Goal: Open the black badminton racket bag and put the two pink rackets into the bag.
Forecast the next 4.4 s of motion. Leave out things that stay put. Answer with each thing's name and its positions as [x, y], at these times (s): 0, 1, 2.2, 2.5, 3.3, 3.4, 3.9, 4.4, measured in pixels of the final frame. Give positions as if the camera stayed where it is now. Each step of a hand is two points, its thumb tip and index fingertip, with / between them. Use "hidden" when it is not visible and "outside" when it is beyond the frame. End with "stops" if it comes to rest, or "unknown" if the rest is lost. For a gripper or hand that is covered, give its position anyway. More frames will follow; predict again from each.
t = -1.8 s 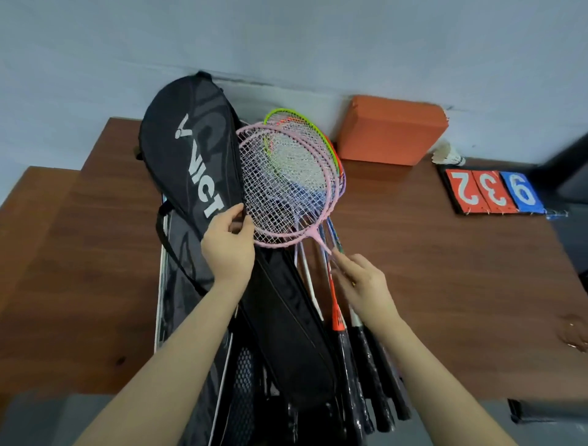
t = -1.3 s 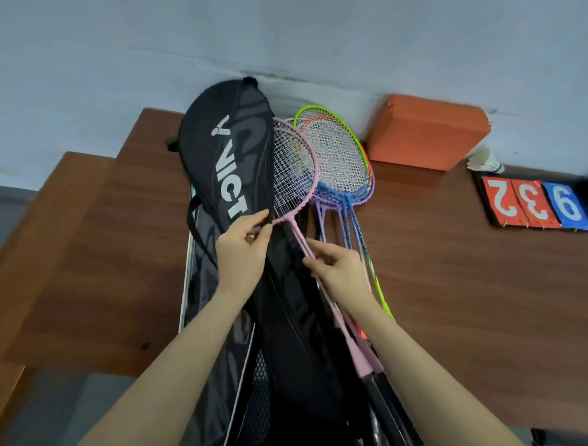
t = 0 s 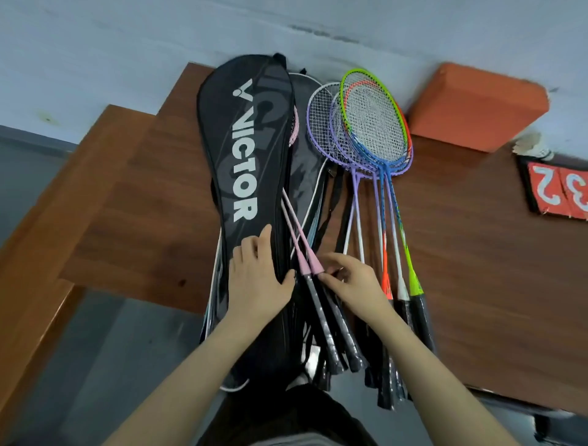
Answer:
black Victor racket bag: [253, 216] [241, 235] [201, 237] [193, 241] [209, 240] [211, 236] [240, 237] [254, 220]
pair of pink badminton rackets: [292, 216] [274, 222] [226, 220] [220, 228] hidden hidden hidden hidden
left hand: [290, 269]/[265, 226] [253, 299]/[251, 280] [201, 287]/[198, 258] [195, 300]/[190, 270] [245, 375]/[238, 319] [244, 354]/[238, 319] [265, 351]/[257, 301] [229, 220]/[227, 201]
right hand: [320, 276]/[318, 258] [294, 272]/[290, 257] [241, 278]/[240, 264] [232, 289]/[232, 271] [247, 279]/[250, 248] [248, 277]/[250, 247] [282, 277]/[280, 258] [281, 215]/[291, 201]

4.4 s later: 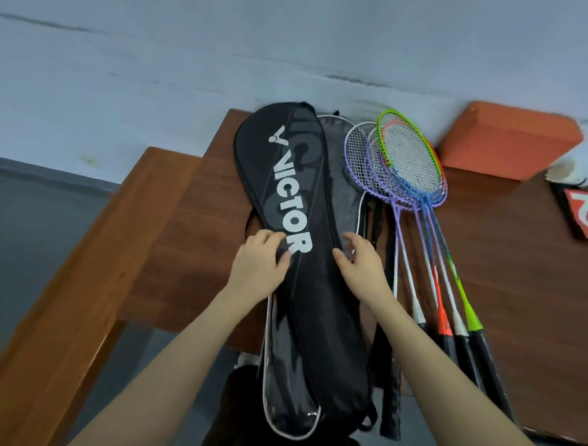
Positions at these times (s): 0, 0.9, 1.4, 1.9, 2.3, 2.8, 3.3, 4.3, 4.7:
black Victor racket bag: [308, 253] [284, 232] [265, 196] [254, 205] [251, 201] [248, 197] [245, 199] [239, 225] [240, 226]
pair of pink badminton rackets: hidden hidden [286, 122] [262, 143] [253, 205] [250, 202] [255, 187] hidden hidden
left hand: [286, 254]/[281, 236] [255, 209]/[256, 204] [274, 115]/[271, 104] [256, 118]/[259, 102] [238, 128]/[238, 103] [237, 128]/[235, 99] [232, 93]/[245, 91] [249, 151]/[266, 150] [252, 154]/[261, 160]
right hand: [334, 248]/[341, 233] [304, 188]/[311, 182] [277, 156]/[280, 140] [260, 158]/[261, 147] [264, 99]/[264, 89] [257, 93]/[254, 88] [249, 94]/[244, 95] [272, 176]/[268, 175] [272, 177]/[267, 176]

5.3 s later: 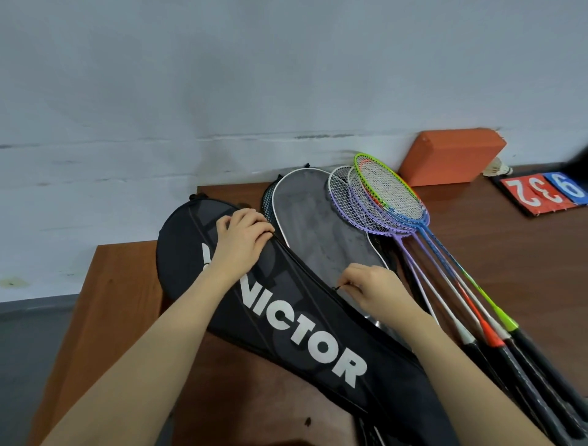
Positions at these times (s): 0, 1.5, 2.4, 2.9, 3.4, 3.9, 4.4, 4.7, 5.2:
black Victor racket bag: [299, 317] [287, 294] [320, 302] [343, 318] [355, 327] [325, 337] [292, 315] [268, 317] [235, 326]
left hand: [268, 229]/[271, 229] [308, 265]/[311, 264] [371, 287]/[375, 284] [397, 317]/[404, 315] [404, 319]/[406, 316] [352, 351]/[302, 344] [292, 321]/[265, 300] [256, 325]/[239, 297] [225, 331]/[198, 309]
right hand: [342, 286]/[341, 288] [398, 288]/[395, 290] [471, 317]/[475, 318] [495, 335]/[492, 336] [500, 353]/[490, 354] [389, 340]/[379, 303] [338, 323]/[329, 301] [294, 321]/[298, 288] [262, 327]/[254, 299]

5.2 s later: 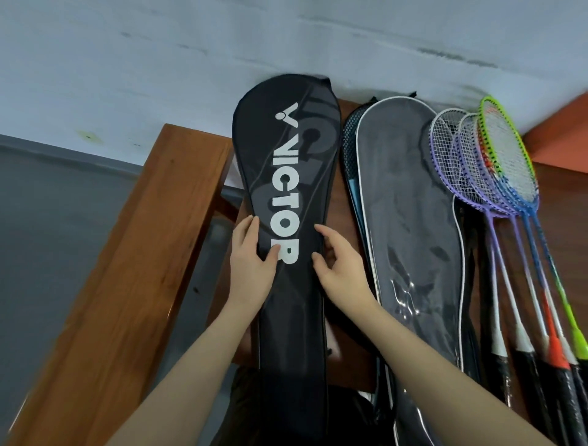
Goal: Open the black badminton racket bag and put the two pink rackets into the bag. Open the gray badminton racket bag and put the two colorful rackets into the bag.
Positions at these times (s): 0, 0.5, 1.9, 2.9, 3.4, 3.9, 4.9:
gray clear-front racket bag: [413, 262] [413, 262] [433, 283] [417, 280] [431, 226] [429, 256] [467, 285]
left hand: [276, 244]/[255, 214] [279, 256]/[265, 232] [439, 240]/[432, 220] [435, 256]/[436, 229] [443, 219]/[447, 179] [443, 268]/[439, 215] [479, 268]/[492, 238]
right hand: [314, 254]/[314, 224] [315, 260]/[318, 236] [460, 272]/[469, 249] [447, 223]/[459, 208] [467, 177]/[482, 153] [449, 225]/[458, 221] [507, 275]/[510, 245]

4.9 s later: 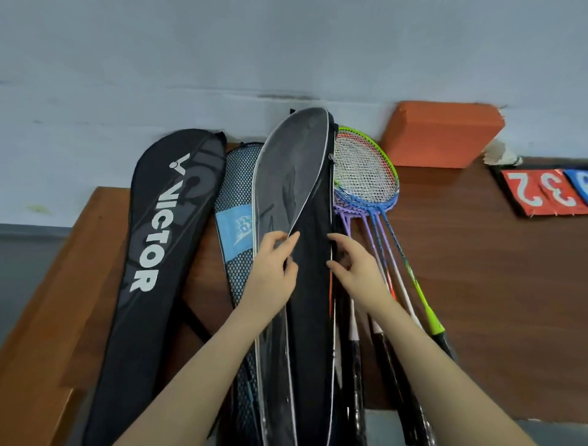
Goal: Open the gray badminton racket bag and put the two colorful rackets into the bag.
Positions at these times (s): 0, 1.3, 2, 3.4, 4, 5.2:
gray clear-front racket bag: [296, 276] [300, 265] [297, 260] [330, 262] [333, 272] [357, 292]
pair of colorful green, orange and blue rackets: [390, 248] [385, 244] [382, 239] [435, 304] [428, 322] [375, 289]
left hand: [288, 257]/[294, 230] [284, 247]/[286, 220] [286, 248]/[287, 219] [350, 234]/[334, 207] [352, 237]/[346, 214] [358, 263]/[358, 235]
right hand: [329, 261]/[327, 234] [389, 268]/[386, 249] [380, 247]/[382, 229] [444, 331]/[437, 299] [432, 347]/[428, 315] [377, 305]/[374, 282]

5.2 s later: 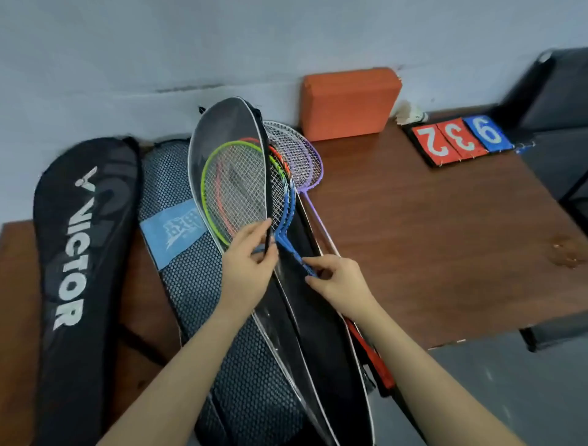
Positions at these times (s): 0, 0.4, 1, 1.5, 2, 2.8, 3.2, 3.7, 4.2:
gray clear-front racket bag: [280, 271] [235, 250] [213, 253] [226, 272] [236, 286] [222, 293] [229, 292] [220, 300] [213, 313]
pair of colorful green, orange and blue rackets: [303, 264] [252, 229] [242, 238] [250, 247] [249, 262] [232, 264] [234, 258] [222, 269] [212, 275]
left hand: [276, 243]/[271, 217] [224, 237]/[219, 213] [221, 232]/[217, 212] [296, 327]/[256, 293] [269, 352]/[266, 328] [263, 354]/[254, 325] [269, 355]/[253, 325] [258, 355]/[250, 328] [245, 357]/[236, 331]
right hand: [307, 278]/[301, 258] [249, 233]/[248, 219] [251, 251]/[250, 235] [316, 323]/[311, 297] [302, 356]/[302, 312] [279, 350]/[273, 325] [315, 353]/[314, 329] [290, 372]/[290, 355] [293, 382]/[281, 359]

